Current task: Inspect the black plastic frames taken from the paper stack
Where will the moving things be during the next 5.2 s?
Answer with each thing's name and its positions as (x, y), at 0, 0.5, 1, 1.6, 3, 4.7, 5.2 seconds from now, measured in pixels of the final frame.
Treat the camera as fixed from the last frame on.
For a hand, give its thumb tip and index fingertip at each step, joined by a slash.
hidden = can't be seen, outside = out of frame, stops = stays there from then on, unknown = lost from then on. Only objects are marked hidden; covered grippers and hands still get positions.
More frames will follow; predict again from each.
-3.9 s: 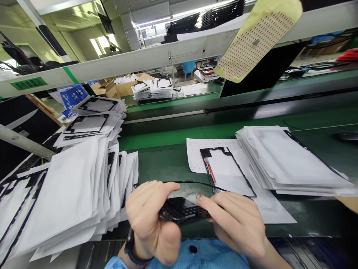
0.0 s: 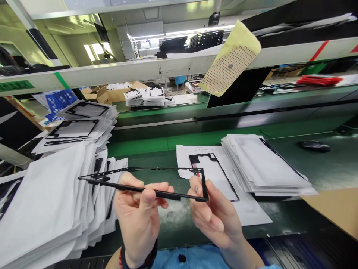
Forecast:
black plastic frame: (150, 183) (126, 193) (151, 181) (164, 174) (45, 184) hidden hidden
left hand: (157, 192)/(141, 187) (165, 195)/(145, 197) (151, 176)/(168, 166) (136, 153)/(142, 166) (12, 193)/(13, 195) unknown
right hand: (203, 179)/(197, 196) (203, 177)/(199, 198) (194, 166)/(196, 168) (186, 174)/(181, 174) (193, 156)/(186, 165) (265, 178)/(253, 179) (252, 174)/(247, 175)

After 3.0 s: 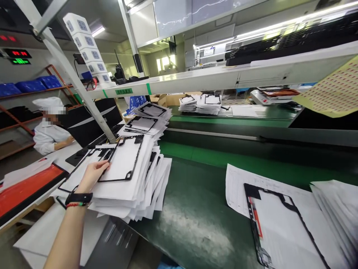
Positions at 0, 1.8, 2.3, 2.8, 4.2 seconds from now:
black plastic frame: hidden outside outside (226, 233) (236, 244)
right hand: (260, 190)/(245, 197) outside outside (296, 260)/(269, 246) (267, 236)/(270, 233)

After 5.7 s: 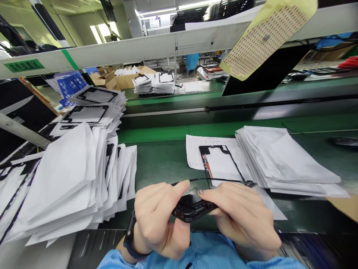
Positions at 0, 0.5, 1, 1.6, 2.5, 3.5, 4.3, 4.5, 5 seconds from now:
black plastic frame: (195, 200) (173, 185) (167, 192) (163, 195) (191, 156) (166, 171) (171, 155) (172, 152) (181, 145)
left hand: (182, 210)/(188, 184) (150, 192)/(150, 183) unknown
right hand: (212, 206)/(201, 196) (214, 182)/(210, 182) (254, 222)/(241, 208) (246, 238)/(217, 220) (250, 175)/(232, 158) (222, 163)/(215, 164) (208, 174)/(206, 186) (199, 180)/(194, 185) (201, 166)/(198, 165)

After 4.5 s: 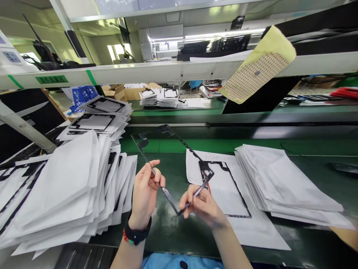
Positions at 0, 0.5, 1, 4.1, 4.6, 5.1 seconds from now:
black plastic frame: (172, 166) (181, 159) (180, 160) hidden hidden hidden
black plastic frame: hidden hidden hidden (203, 194) (200, 203) (209, 196)
white protective sheet: (285, 178) (285, 178) (285, 178) hidden (62, 176) (62, 176)
left hand: (153, 162)/(158, 162) (162, 175)/(159, 165) (164, 186)/(163, 180) unknown
right hand: (196, 196)/(191, 200) (200, 181)/(197, 180) (201, 180)/(195, 179) (225, 184)/(221, 182) (223, 193)/(219, 191) (212, 196)/(209, 196)

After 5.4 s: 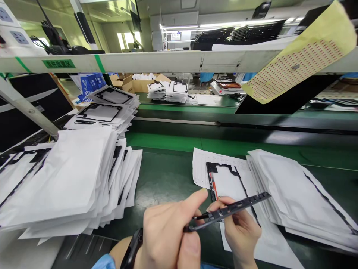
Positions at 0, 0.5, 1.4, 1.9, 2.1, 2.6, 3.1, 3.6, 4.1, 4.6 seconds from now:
black plastic frame: (225, 211) (218, 207) (202, 213) (185, 172) (179, 167) (178, 171) (178, 175) (167, 178) (182, 189) (194, 168)
left hand: (199, 231)/(211, 192) (185, 218)/(198, 191) (209, 224)/(198, 190) (135, 154)/(142, 164) (133, 152)/(142, 160) (117, 159)/(136, 162) (112, 163)/(136, 164) (108, 160)/(131, 161) (144, 140)/(147, 143) (167, 154)/(165, 168)
right hand: (219, 204)/(218, 198) (214, 201)/(210, 201) (228, 215)/(224, 203) (240, 179)/(238, 176) (236, 174)/(233, 171) (246, 182)/(247, 183) (253, 189)/(254, 189) (240, 207)/(247, 205) (227, 193)/(206, 200) (245, 220)/(221, 183)

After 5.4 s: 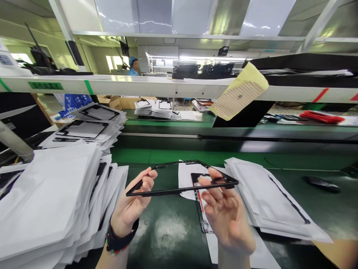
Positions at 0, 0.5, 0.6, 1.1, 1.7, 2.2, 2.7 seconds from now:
black plastic frame: (182, 179) (191, 179) (192, 181) (154, 178) (160, 185) (158, 185) (181, 182)
left hand: (150, 171)/(148, 173) (140, 180)/(144, 172) (140, 181)/(144, 171) (146, 187)/(142, 183) (138, 198)/(139, 186) (111, 181)/(133, 209) (150, 165)/(163, 162)
right hand: (234, 230)/(213, 174) (249, 223)/(221, 173) (250, 218)/(220, 172) (210, 187)/(200, 191) (223, 181)/(225, 192) (206, 197)/(203, 198) (202, 181)/(194, 184)

